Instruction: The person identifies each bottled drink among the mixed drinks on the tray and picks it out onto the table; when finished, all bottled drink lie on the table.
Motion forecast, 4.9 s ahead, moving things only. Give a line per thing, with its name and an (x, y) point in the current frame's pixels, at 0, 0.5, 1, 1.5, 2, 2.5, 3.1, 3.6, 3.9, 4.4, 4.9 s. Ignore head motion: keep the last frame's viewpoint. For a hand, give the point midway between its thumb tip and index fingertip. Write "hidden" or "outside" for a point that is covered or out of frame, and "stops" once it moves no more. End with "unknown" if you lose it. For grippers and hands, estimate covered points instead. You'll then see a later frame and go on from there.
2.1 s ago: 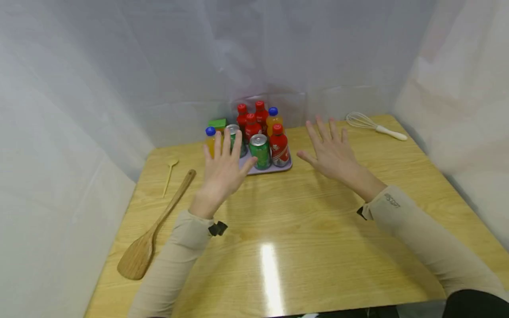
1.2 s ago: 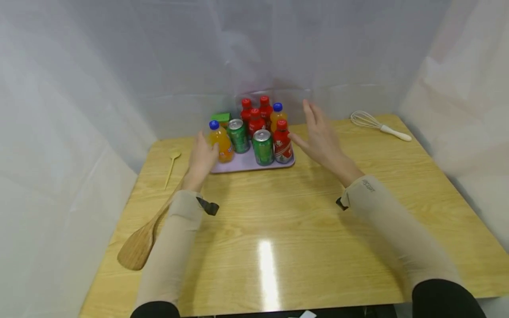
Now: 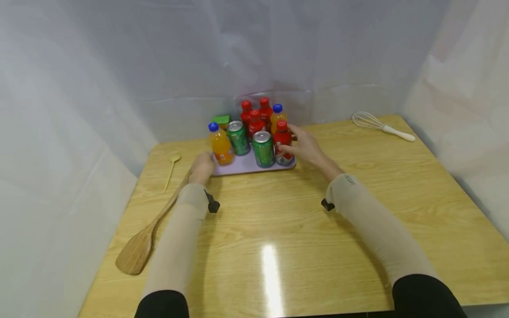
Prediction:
red drink bottle with red cap: (283, 144) (283, 144) (284, 141) (288, 139) (301, 129) (311, 120) (310, 116) (310, 116) stops
right hand: (273, 137) (274, 138) (275, 134) (281, 132) (295, 122) (303, 113) (304, 109) (303, 110) (303, 109) (305, 108) (309, 93)

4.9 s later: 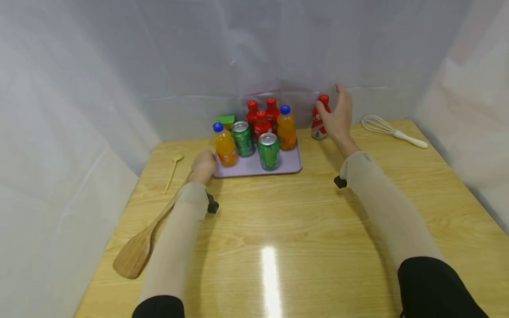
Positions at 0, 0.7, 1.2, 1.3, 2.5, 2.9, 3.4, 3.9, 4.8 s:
orange soda bottle with blue cap: (286, 129) (286, 129) (286, 129) (287, 129) (291, 126) (294, 121) (294, 118) (300, 117) (326, 111)
right hand: (318, 95) (285, 105) (279, 116) (278, 118) (280, 115) (283, 110) (284, 108) (289, 105) (318, 98)

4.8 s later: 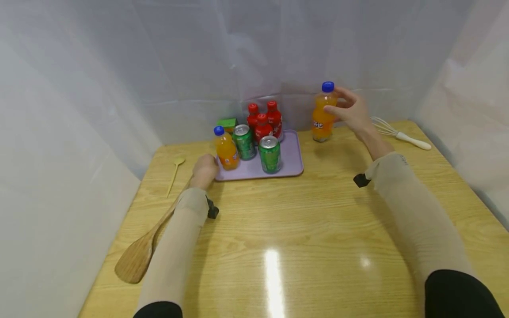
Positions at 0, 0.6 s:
orange soda bottle with blue cap: (324, 113) (343, 111)
right hand: (318, 100) (335, 100)

